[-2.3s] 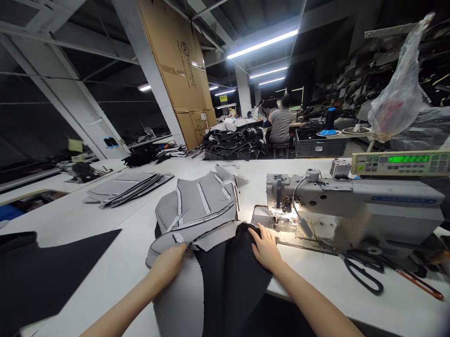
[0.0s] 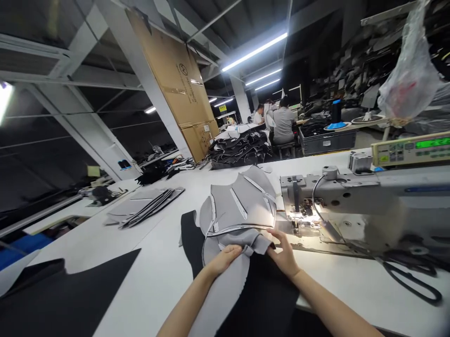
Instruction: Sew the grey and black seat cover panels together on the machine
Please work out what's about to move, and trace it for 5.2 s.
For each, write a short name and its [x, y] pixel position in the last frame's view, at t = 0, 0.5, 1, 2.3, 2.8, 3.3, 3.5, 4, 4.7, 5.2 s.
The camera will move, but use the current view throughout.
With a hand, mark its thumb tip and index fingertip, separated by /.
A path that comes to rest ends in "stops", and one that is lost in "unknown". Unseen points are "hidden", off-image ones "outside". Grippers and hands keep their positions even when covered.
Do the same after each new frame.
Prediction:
grey seat cover panel: [236, 215] [237, 216] [237, 217] [229, 207] [217, 216] [202, 229] [194, 235] [209, 225] [240, 202] [243, 203]
black seat cover panel: [262, 295] [260, 293] [272, 293] [243, 287] [245, 305] [248, 328] outside [261, 315] [239, 278] [245, 274]
left hand: [244, 248]/[238, 259] [239, 249]/[228, 259] [236, 269]/[240, 254] [212, 257]/[218, 242] unknown
right hand: [266, 245]/[266, 236] [260, 246]/[253, 249] [253, 232]/[260, 244] [246, 234]/[243, 229] unknown

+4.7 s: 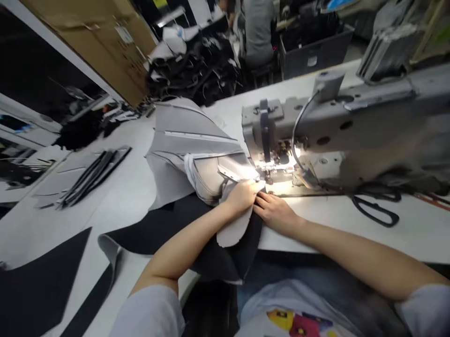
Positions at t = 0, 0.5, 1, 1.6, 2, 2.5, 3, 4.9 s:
grey seat cover panel: [197, 159] [201, 159] [205, 158] [204, 160] [203, 160] [205, 161] [204, 161] [207, 152]
black seat cover panel: [207, 243] [212, 240] [220, 240] [217, 243] [218, 246] [222, 249] [225, 246] [207, 205]
left hand: [255, 189]/[263, 186] [258, 189]/[262, 187] [267, 191]/[267, 189] [265, 194]/[268, 187] [260, 191]/[263, 194] [266, 189]/[266, 192] [266, 186]/[269, 185] [260, 196]/[267, 177]
right hand: [258, 211]/[253, 207] [262, 212]/[259, 208] [269, 211]/[263, 205] [268, 212]/[264, 207] [269, 210]/[262, 205] [269, 210]/[266, 208] [270, 208]/[265, 205] [253, 232]/[252, 228]

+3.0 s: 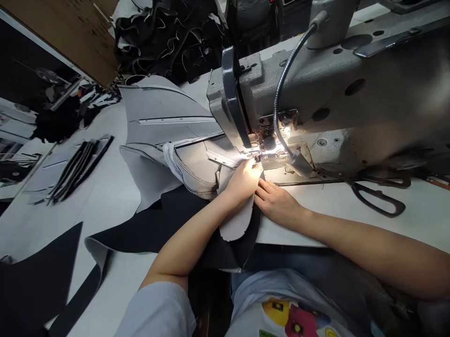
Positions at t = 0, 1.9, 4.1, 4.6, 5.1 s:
grey seat cover panel: [179, 148] [181, 137] hidden [118, 198] [115, 197]
black seat cover panel: [207, 242] [188, 198] hidden [212, 219] [200, 249]
left hand: [255, 173]/[259, 172] [248, 185]/[256, 163] unknown
right hand: [258, 197]/[254, 194] [241, 223]/[240, 218] unknown

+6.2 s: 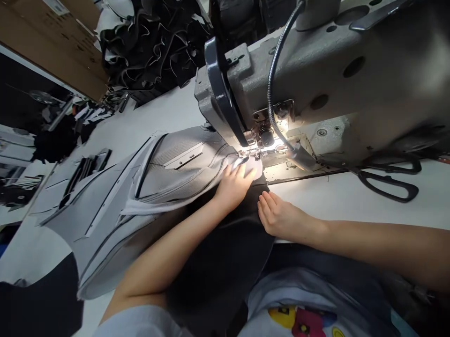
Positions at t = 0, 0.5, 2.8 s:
black seat cover panel: [218, 262] [225, 246] hidden
left hand: [245, 177]/[252, 168] [250, 167]/[252, 165] unknown
right hand: [265, 212]/[258, 203] [266, 196]/[258, 188] unknown

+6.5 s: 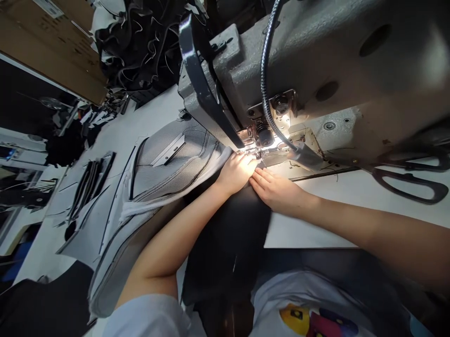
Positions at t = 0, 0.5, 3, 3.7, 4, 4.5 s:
grey seat cover panel: [137, 201] [134, 206] [149, 259] [165, 230] [162, 221] [162, 217]
black seat cover panel: [229, 243] [229, 241] [241, 266] [244, 254] [240, 248] [248, 241]
left hand: [254, 165]/[255, 163] [257, 163]/[255, 164] [163, 295]/[186, 270] [247, 174]/[242, 174] [235, 168]/[242, 160] [237, 175]/[258, 161]
right hand: [258, 192]/[249, 179] [259, 189]/[249, 177] [241, 231]/[239, 222] [264, 254]/[239, 229] [240, 204]/[240, 204] [258, 213]/[245, 207]

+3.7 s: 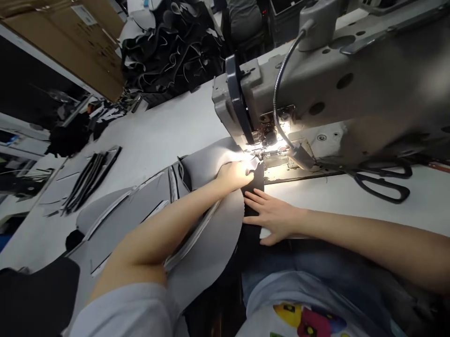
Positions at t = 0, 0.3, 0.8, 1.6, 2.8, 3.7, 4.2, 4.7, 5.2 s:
grey seat cover panel: [172, 215] [171, 206] [173, 202] [178, 201] [188, 220] [188, 198] [183, 198] [162, 223] [161, 216]
black seat cover panel: [243, 243] [238, 238] [247, 231] [251, 230] [250, 238] [255, 241] [252, 244] [240, 260] [237, 250]
left hand: [249, 173]/[244, 173] [239, 167]/[245, 161] [241, 173]/[260, 162] [244, 172]/[257, 165] [247, 183]/[259, 169] [253, 177]/[262, 172] [259, 169]/[264, 165] [257, 234]/[263, 191] [244, 202]/[239, 170]
right hand: [261, 245]/[239, 221] [242, 199]/[241, 199] [257, 207]/[246, 202] [257, 204]/[247, 200] [255, 221]/[244, 217] [255, 231]/[253, 228] [253, 212]/[244, 211] [245, 227]/[238, 219] [246, 241]/[232, 229]

